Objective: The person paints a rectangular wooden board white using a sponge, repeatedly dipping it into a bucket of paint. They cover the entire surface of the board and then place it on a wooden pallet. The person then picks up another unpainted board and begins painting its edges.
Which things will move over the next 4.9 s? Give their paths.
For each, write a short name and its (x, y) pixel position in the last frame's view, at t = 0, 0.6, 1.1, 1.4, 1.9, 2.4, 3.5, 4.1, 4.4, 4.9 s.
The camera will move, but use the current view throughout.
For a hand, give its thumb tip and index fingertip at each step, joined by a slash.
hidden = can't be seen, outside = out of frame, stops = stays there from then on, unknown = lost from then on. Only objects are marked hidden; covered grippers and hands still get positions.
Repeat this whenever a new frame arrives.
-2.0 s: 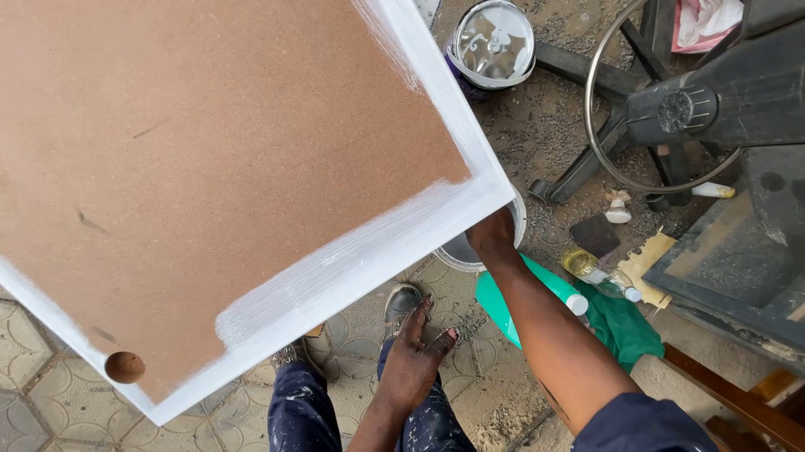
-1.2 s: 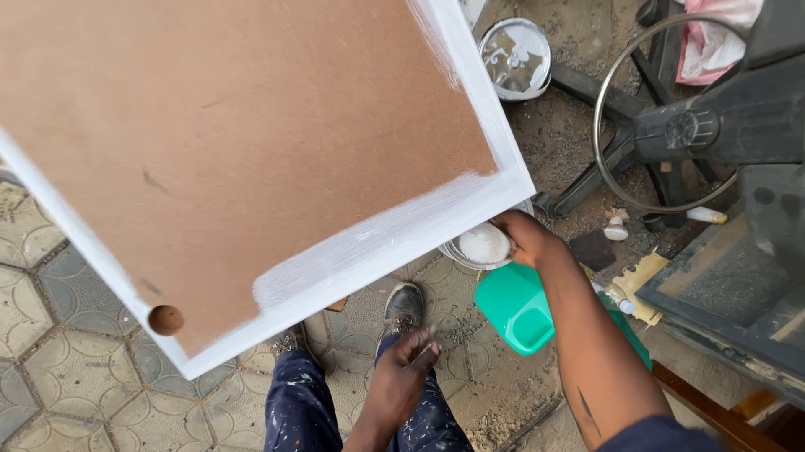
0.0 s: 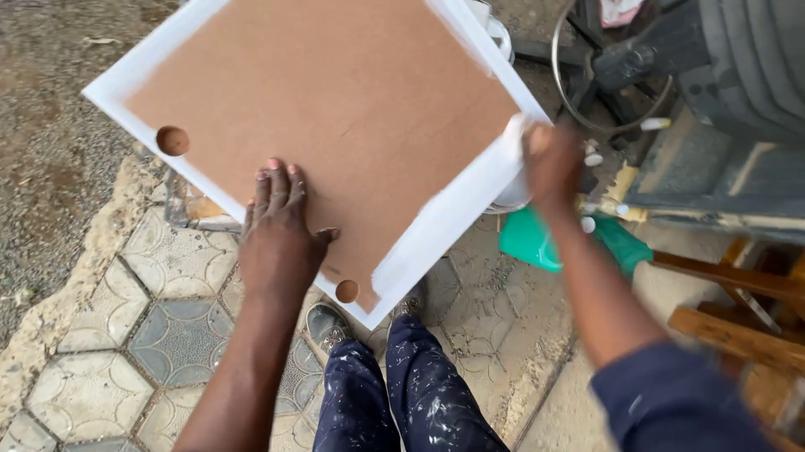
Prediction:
paint-soaked sponge: (519, 138) (435, 230) (345, 321) (527, 129) (332, 296) (404, 207) hidden (505, 188) (503, 193) (563, 195)
left hand: (337, 235)/(295, 169) (318, 210)/(287, 160) (325, 192)/(289, 164) (328, 201)/(291, 170) (334, 174)/(289, 167) (331, 164)/(282, 159) (521, 239)/(503, 228) (508, 250)/(495, 243) (510, 256)/(496, 250) (461, 232)/(461, 234)
right hand: (531, 127)/(546, 137) (442, 239)/(435, 241) (357, 335)/(340, 323) (541, 123)/(545, 127) (339, 323)/(322, 309) (417, 216)/(419, 225) (491, 174)/(490, 177) (496, 171)/(495, 176) (488, 174)/(487, 179) (585, 181)/(563, 171)

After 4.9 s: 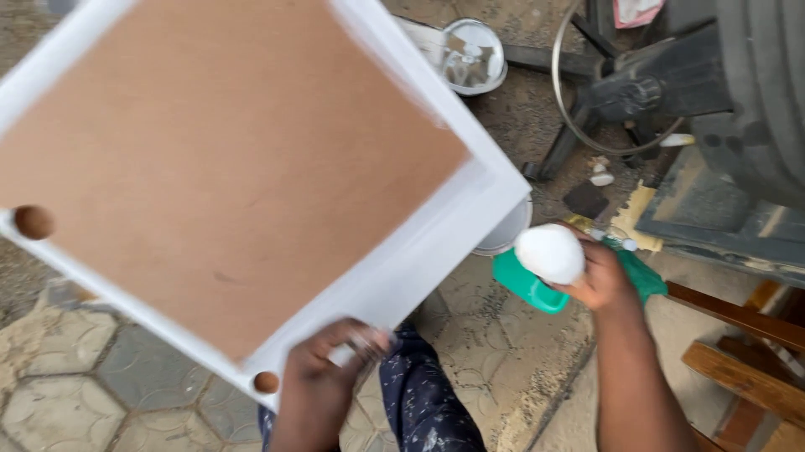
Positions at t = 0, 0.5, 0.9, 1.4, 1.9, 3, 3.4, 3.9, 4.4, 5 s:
paint-soaked sponge: (550, 254) (323, 265) (340, 284) (417, 233) (502, 104) (256, 310) (370, 213) (448, 102) (137, 396) (315, 212)
left hand: (388, 341)/(388, 344) (215, 213)/(196, 255) (200, 209)/(186, 240) (184, 211)/(193, 227) (187, 204)/(160, 237) (182, 207)/(177, 232) (201, 200)/(157, 238) (211, 202)/(161, 239) (174, 191)/(185, 224) (146, 152)/(140, 232)
right hand: (574, 241)/(552, 223) (321, 278)/(329, 276) (342, 293)/(348, 293) (404, 242)/(418, 248) (492, 127)/(494, 118) (264, 331)/(276, 342) (359, 245)/(374, 235) (451, 114)/(459, 111) (142, 416)/(135, 424) (325, 222)/(329, 231)

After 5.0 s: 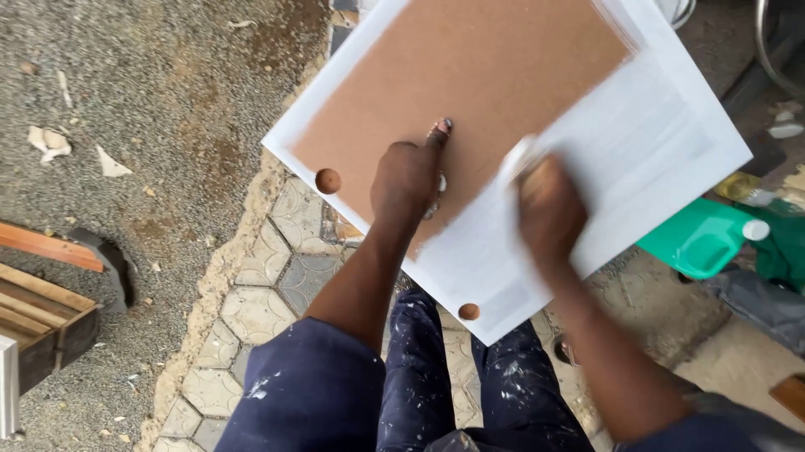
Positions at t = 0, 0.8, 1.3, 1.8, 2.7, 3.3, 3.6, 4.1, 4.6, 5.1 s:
paint-soaked sponge: (522, 163) (712, 205) hidden hidden (645, 187) (696, 183) (673, 211) (654, 195) (722, 232) (527, 188)
left hand: (442, 116)/(435, 181) (475, 165)/(478, 205) (687, 260)/(675, 250) (664, 265)/(653, 262) (654, 275)/(650, 277) (652, 307)/(645, 314) (562, 303)/(557, 311) (662, 323)/(639, 282) (593, 311)/(599, 311) (351, 227)/(315, 226)
right hand: (530, 173)/(535, 181) (720, 209)/(725, 199) (652, 152)/(644, 161) (637, 157)/(644, 168) (643, 165)/(637, 170) (715, 170)/(687, 170) (689, 196)/(684, 190) (650, 189)/(649, 188) (750, 233)/(702, 213) (531, 206)/(536, 166)

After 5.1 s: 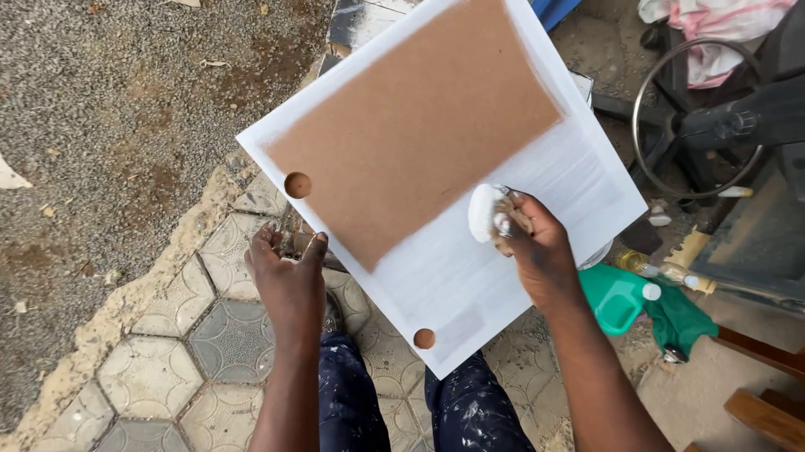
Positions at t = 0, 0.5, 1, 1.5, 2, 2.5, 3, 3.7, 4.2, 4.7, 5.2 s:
paint-soaked sponge: (492, 215) (404, 223) (562, 124) (392, 243) (304, 307) (526, 122) (549, 72) (539, 88) (560, 67) (301, 255) (610, 245)
left hand: (321, 238)/(280, 235) (322, 219)/(269, 211) (329, 218)/(279, 221) (319, 205)/(277, 211) (305, 207)/(274, 212) (306, 201)/(266, 208) (301, 205)/(272, 213) (301, 199)/(278, 218) (292, 196)/(261, 212) (229, 190)/(237, 206) (618, 329)/(605, 328)
right hand: (496, 230)/(500, 196) (417, 219)/(421, 225) (558, 143)/(556, 146) (399, 254)/(401, 256) (335, 296)/(336, 286) (502, 159)/(505, 154) (547, 71)/(553, 90) (536, 90)/(552, 86) (558, 85)/(556, 91) (310, 249)/(318, 243) (606, 245)/(610, 238)

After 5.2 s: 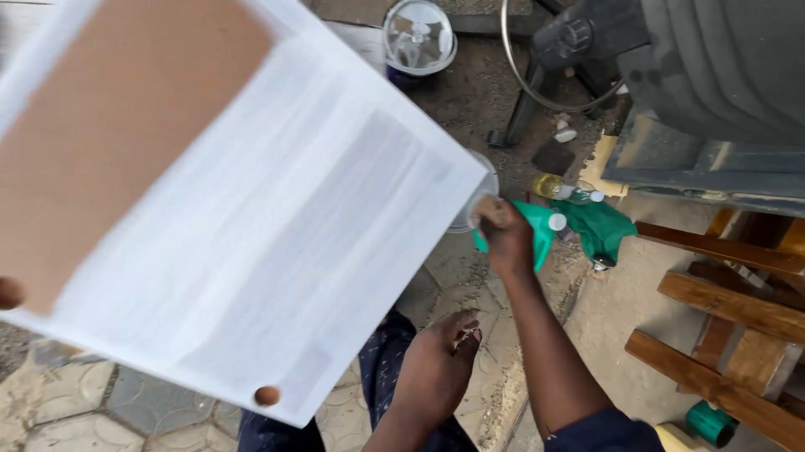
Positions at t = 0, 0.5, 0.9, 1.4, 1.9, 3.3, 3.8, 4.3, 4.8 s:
paint-soaked sponge: (484, 211) (447, 183) (449, 186) (456, 213) (453, 220) (136, 282) (102, 329) (223, 116) outside
left hand: (473, 332)/(462, 334) (480, 285)/(455, 266) (478, 282)/(455, 266) (482, 288)/(461, 275) (498, 314)/(490, 325) outside outside outside outside
right hand: (478, 215)/(485, 202) (442, 188)/(444, 192) (451, 187)/(457, 194) (446, 203)/(446, 206) (446, 200)/(451, 204) (164, 269)/(153, 258) (153, 311)/(120, 298) (214, 135)/(237, 147) outside

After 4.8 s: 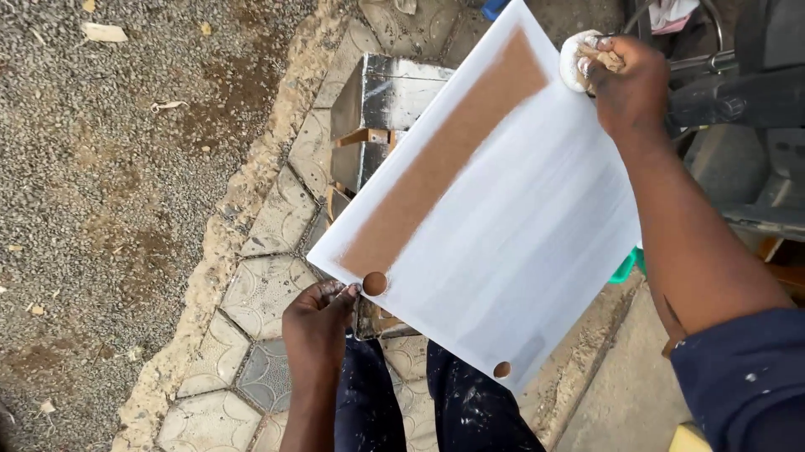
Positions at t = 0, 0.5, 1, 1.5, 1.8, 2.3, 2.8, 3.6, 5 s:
paint-soaked sponge: (586, 62) (480, 134) (400, 215) (402, 205) (397, 217) (481, 119) (455, 118) (354, 306) hidden
left hand: (356, 284)/(347, 305) (363, 294)/(360, 281) (365, 291)/(359, 281) (362, 294)/(356, 281) (363, 289)/(359, 276) (361, 295)/(359, 284) (371, 293)/(363, 285) (376, 347)/(374, 335) (623, 290)/(622, 307)
right hand: (572, 66)/(584, 65) (486, 147)/(497, 163) (434, 218)/(417, 210) (419, 210)/(411, 201) (432, 202)/(421, 196) (476, 117)/(486, 119) (468, 127)/(454, 121) (365, 310)/(359, 277) (571, 200)/(564, 204)

